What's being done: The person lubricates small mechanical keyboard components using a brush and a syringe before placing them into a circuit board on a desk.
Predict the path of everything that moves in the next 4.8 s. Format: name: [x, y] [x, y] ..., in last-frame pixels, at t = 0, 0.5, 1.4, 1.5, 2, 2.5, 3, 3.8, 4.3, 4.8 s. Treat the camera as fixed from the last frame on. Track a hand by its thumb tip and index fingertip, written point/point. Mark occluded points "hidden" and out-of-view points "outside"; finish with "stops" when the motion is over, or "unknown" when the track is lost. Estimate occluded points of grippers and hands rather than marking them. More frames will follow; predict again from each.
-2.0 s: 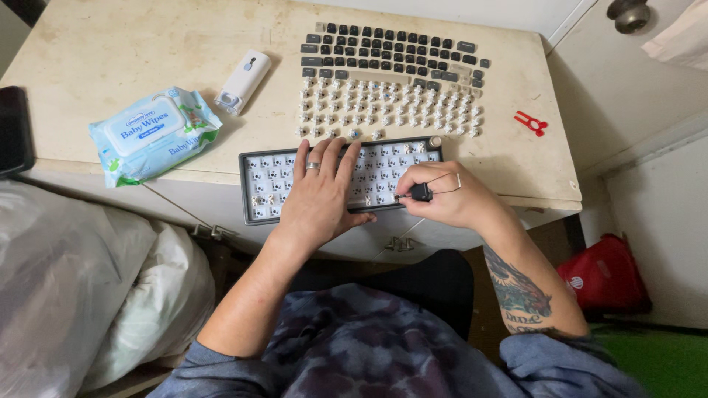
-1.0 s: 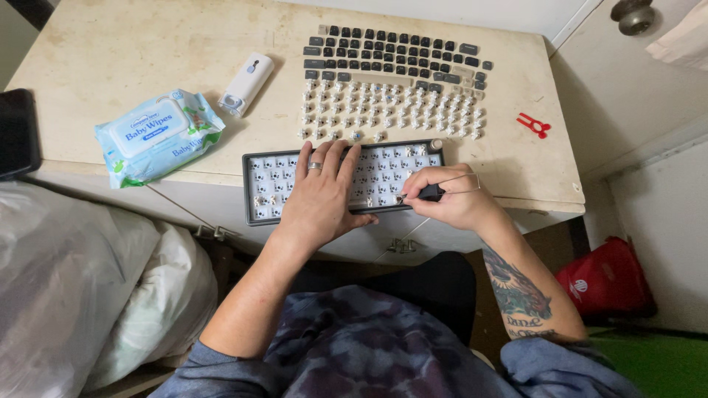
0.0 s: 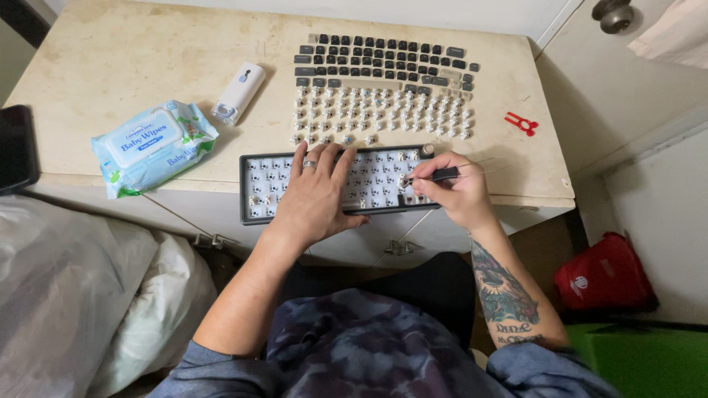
black-handled switch puller with wire loop: [445, 175] [457, 170] [444, 152] [444, 150] [439, 138] [433, 131] [437, 142] [456, 165] [454, 197] [443, 200]
small white keyboard switch: [405, 181] [416, 168] [405, 150] [407, 148] [408, 133] [399, 132] hidden hidden [386, 139] [386, 139]
left hand: [365, 224]/[348, 146] [374, 228]/[361, 149] [387, 158]/[388, 135] [396, 156]/[403, 131] [400, 138]/[401, 129] [390, 133]/[388, 125] [381, 140]/[378, 134] [399, 181]/[398, 151] [408, 214]/[386, 154] [405, 215]/[375, 150]
right hand: [419, 183]/[423, 176] [431, 173]/[437, 166] [418, 158]/[426, 151] [418, 154]/[425, 148] [412, 143]/[420, 138] [408, 138]/[413, 133] [414, 146]/[419, 141] [430, 166]/[438, 162] [432, 202]/[436, 191] [425, 207]/[429, 197]

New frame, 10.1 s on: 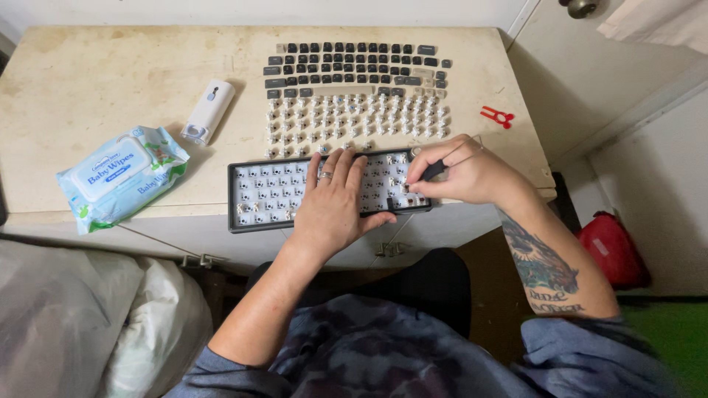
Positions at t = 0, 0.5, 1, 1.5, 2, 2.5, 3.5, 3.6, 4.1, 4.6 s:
black-handled switch puller with wire loop: [434, 170] [441, 157] [436, 150] [434, 148] [441, 149] [447, 155] [451, 185] [451, 190] [446, 198] [441, 207]
small white keyboard switch: [406, 188] [402, 154] [398, 146] [399, 143] [392, 131] [390, 135] [387, 144] stops
left hand: [394, 222]/[357, 157] [376, 195]/[355, 143] [386, 157]/[390, 139] [393, 148]/[395, 141] [385, 136]/[386, 129] [375, 149]/[375, 145] [389, 216]/[361, 155] stops
right hand: [416, 190]/[416, 181] [413, 161]/[418, 155] [406, 153]/[412, 146] [407, 154]/[412, 147] [415, 154]/[416, 148] [421, 158]/[422, 153] [428, 195]/[428, 184] [431, 197]/[428, 188] [430, 209]/[430, 200] [428, 215]/[428, 204]

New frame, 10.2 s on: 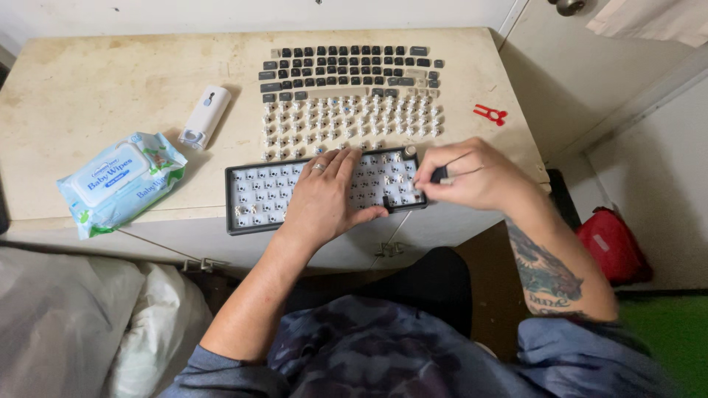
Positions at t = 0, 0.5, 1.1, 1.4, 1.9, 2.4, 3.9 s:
black-handled switch puller with wire loop: [438, 175] [438, 158] [441, 150] [444, 146] [444, 144] [452, 144] [459, 161]
small white keyboard switch: [417, 187] [405, 161] [406, 151] [412, 147] [413, 140] hidden hidden
left hand: [386, 216]/[351, 149] [381, 226]/[356, 145] [393, 165]/[393, 139] [406, 155]/[411, 139] [402, 150]/[403, 137] [397, 135]/[398, 128] [408, 203]/[394, 156]
right hand: [424, 189]/[424, 183] [412, 166]/[419, 160] [416, 154]/[425, 149] [421, 149]/[428, 145] [419, 150]/[426, 145] [427, 144]/[435, 141] [433, 166]/[439, 160]

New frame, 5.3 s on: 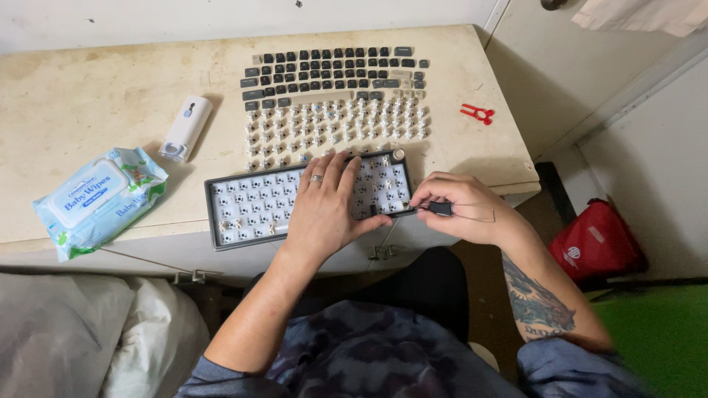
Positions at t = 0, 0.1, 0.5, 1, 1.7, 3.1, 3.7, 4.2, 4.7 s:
black-handled switch puller with wire loop: [440, 208] [440, 208] [439, 206] [432, 209] [430, 214] [426, 200] [425, 199] [426, 199] [443, 187]
right hand: [421, 217]/[418, 207] [419, 216]/[418, 204] [419, 214]/[425, 205] [415, 217]/[418, 209] [416, 219]/[419, 212] [411, 213]/[416, 200] [408, 213]/[412, 199] [410, 212]/[411, 201] [421, 202]/[428, 192]

